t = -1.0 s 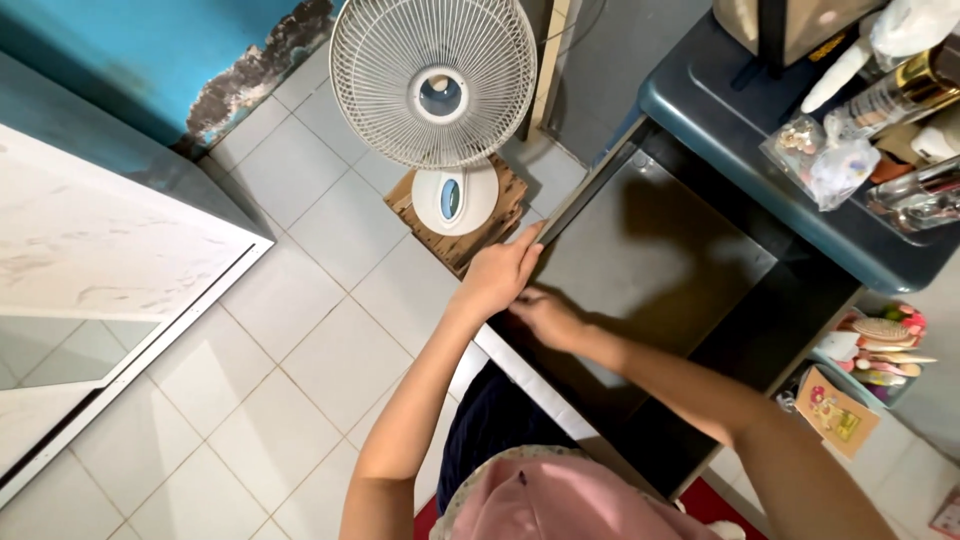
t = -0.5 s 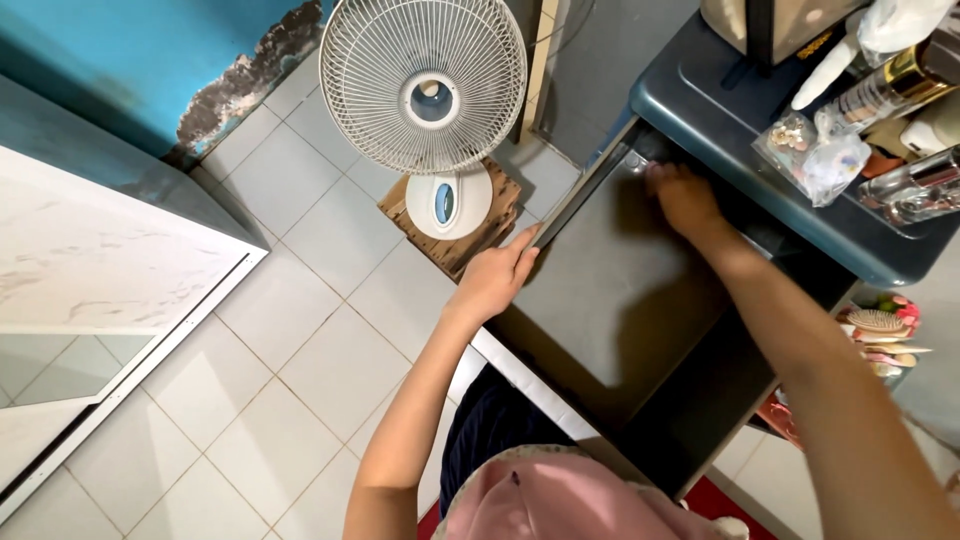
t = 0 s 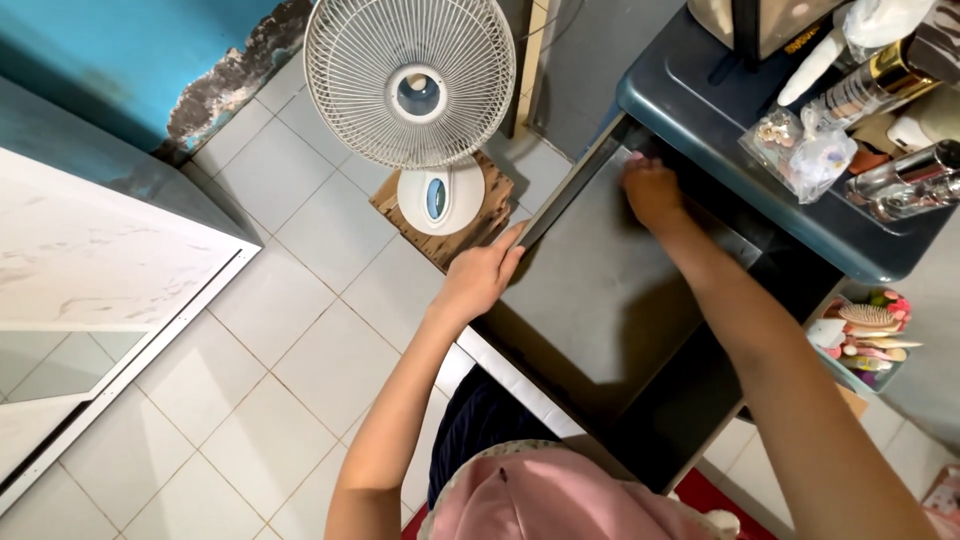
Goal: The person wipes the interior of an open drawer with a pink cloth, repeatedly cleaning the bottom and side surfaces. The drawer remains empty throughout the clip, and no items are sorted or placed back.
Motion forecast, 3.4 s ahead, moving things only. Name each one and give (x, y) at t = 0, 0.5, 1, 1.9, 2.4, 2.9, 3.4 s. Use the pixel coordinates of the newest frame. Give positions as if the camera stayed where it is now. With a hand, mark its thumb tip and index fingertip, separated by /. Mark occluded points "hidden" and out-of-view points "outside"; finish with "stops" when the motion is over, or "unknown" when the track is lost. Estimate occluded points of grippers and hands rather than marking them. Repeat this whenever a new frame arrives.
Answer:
small pink cloth: (634, 159) hidden hidden hidden (589, 254) (614, 200) (536, 270)
left hand: (517, 251)/(524, 225) (516, 253)/(518, 230) (512, 251)/(517, 228) (503, 249)/(507, 226) (507, 240)/(509, 220) (506, 245)/(506, 223) (502, 238)/(507, 215)
right hand: (638, 170)/(637, 169) (685, 211)/(682, 219) (647, 191)/(650, 198) (683, 208)/(681, 213) (596, 268)/(599, 274) (612, 211)/(612, 213) (528, 269)/(526, 269)

